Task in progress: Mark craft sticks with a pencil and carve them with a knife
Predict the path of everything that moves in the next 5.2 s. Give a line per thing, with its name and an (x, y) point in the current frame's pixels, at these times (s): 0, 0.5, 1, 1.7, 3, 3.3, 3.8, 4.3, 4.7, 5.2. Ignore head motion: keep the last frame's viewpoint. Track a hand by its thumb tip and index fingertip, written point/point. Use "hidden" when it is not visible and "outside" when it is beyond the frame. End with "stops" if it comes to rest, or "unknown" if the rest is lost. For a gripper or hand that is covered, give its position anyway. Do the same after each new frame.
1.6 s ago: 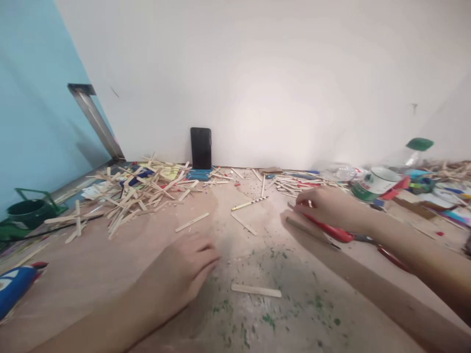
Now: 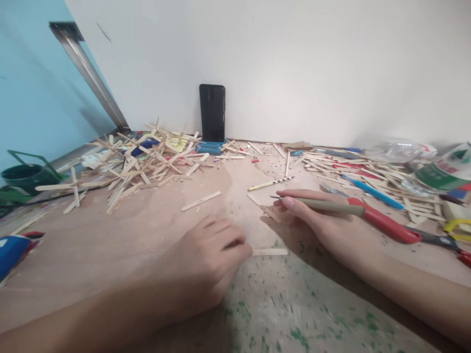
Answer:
gray-green handled carving knife: (319, 204) (314, 220) (318, 225) (309, 215) (302, 222) (296, 224) (291, 224) stops
wooden craft stick: (263, 252) (255, 242) (230, 217) (228, 207) stops
wooden craft stick: (262, 207) (263, 208) (265, 234) (260, 241) (255, 239) (253, 240) stops
left hand: (242, 252)/(249, 257) (249, 257)/(254, 250) (265, 292)/(271, 267) (234, 244)/(248, 249) (231, 235)/(244, 245) (231, 238)/(243, 247) (227, 234)/(241, 246) (225, 235)/(240, 248) (223, 239)/(233, 254) (228, 240)/(235, 254)
right hand: (283, 200)/(276, 200) (281, 206)/(271, 205) (280, 216)/(265, 207) (270, 216)/(266, 216) (262, 230)/(256, 237) (259, 233)/(254, 236) stops

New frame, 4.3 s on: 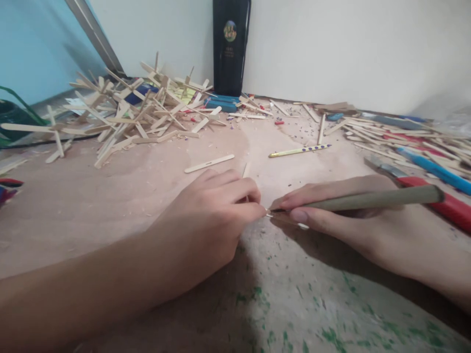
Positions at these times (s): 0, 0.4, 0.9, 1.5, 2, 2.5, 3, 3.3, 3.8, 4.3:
gray-green handled carving knife: (355, 201) (358, 205) (355, 201) (354, 200) (355, 204) (364, 209) (365, 208) (363, 207) (365, 207) (367, 212)
left hand: (242, 207)/(259, 224) (239, 212)/(249, 231) (246, 213)/(252, 231) (247, 214)/(263, 221) (247, 215)/(260, 225) (249, 218)/(262, 229) (253, 224)/(260, 234) (255, 222)/(259, 235) (252, 222)/(263, 231) (253, 222)/(256, 237)

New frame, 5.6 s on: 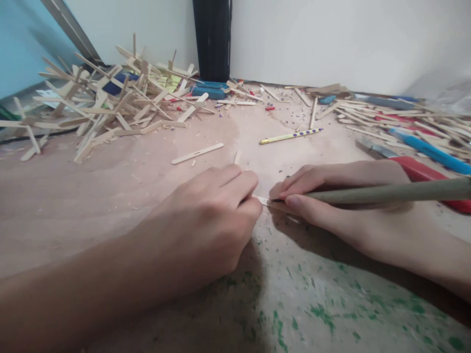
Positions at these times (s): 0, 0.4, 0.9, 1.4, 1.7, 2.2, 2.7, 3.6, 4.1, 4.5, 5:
gray-green handled carving knife: (369, 194) (375, 194) (375, 204) (361, 192) (364, 190) (365, 191) (367, 187) (349, 193) (370, 191) (370, 182) (365, 184)
wooden craft stick: (268, 203) (269, 204) (265, 203) (269, 206) (269, 209) stops
left hand: (245, 211)/(249, 221) (245, 213)/(249, 221) (252, 220)/(257, 225) (268, 216)/(269, 191) (277, 231)/(274, 180) (276, 232)/(273, 179) (277, 231)/(275, 180) (284, 238)/(277, 179) (281, 237)/(275, 179) stops
right hand: (285, 200)/(285, 209) (289, 197)/(280, 204) (287, 201)/(280, 210) (282, 200)/(275, 203) (282, 198)/(278, 199) (285, 200)/(284, 204) (284, 195)/(274, 200) (283, 197)/(277, 204) (286, 192)/(275, 201) (287, 189)/(281, 195) (284, 193)/(277, 196)

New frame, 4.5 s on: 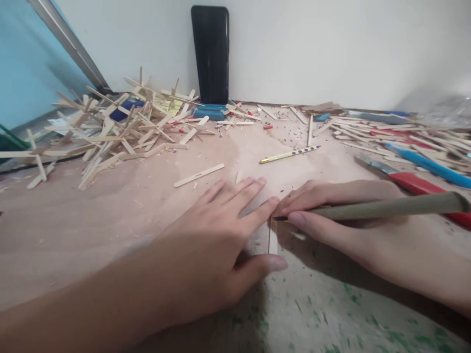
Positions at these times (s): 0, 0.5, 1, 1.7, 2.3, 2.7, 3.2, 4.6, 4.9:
gray-green handled carving knife: (372, 210) (366, 212) (366, 210) (378, 226) (378, 237) (371, 243) (366, 253) (376, 234) (368, 221)
left hand: (284, 264)/(275, 200) (285, 262)/(275, 200) (283, 261)/(274, 199) (289, 266)/(275, 201) (252, 240)/(271, 236) (250, 236)/(266, 237) (256, 238)/(268, 234) (258, 243)/(270, 230) (286, 264)/(273, 205)
right hand: (289, 213)/(283, 219) (286, 217)/(280, 220) (285, 218)/(279, 221) (289, 224)/(284, 234) (290, 230)/(284, 241) (287, 232)/(289, 250) (287, 234)/(292, 252) (286, 233)/(287, 245) (284, 230)/(278, 229)

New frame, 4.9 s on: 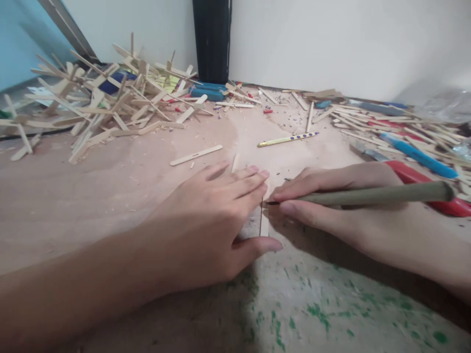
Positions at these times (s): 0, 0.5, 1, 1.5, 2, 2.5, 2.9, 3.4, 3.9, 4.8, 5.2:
gray-green handled carving knife: (359, 196) (357, 198) (358, 200) (366, 185) (352, 193) (352, 193) (357, 197) (361, 194) (354, 195) (345, 184) (348, 183)
right hand: (280, 206)/(274, 206) (282, 202)/(278, 207) (283, 201)/(282, 212) (284, 197)/(284, 203) (279, 205)/(274, 205) (279, 206)/(276, 206) (279, 206)/(279, 209) (282, 203)/(283, 211) (279, 205)/(276, 205) (286, 194)/(287, 193) unknown

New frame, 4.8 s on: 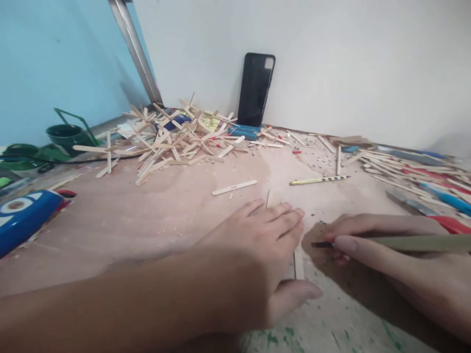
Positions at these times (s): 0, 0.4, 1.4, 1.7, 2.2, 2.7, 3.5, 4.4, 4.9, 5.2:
gray-green handled carving knife: (394, 244) (399, 245) (413, 246) (412, 241) (417, 245) (411, 252) (407, 255) (409, 266) (415, 244) (402, 247)
wooden craft stick: (299, 260) (298, 261) (296, 261) (297, 251) (305, 237) (301, 244) (298, 244) (297, 242) (309, 256) (305, 247)
left hand: (323, 293)/(305, 228) (322, 294)/(304, 227) (329, 302)/(305, 228) (319, 284)/(307, 232) (291, 247)/(294, 255) (288, 244)/(291, 249) (290, 263)/(292, 264) (298, 262)/(306, 226) (300, 267)/(305, 220) (288, 240)/(297, 251)

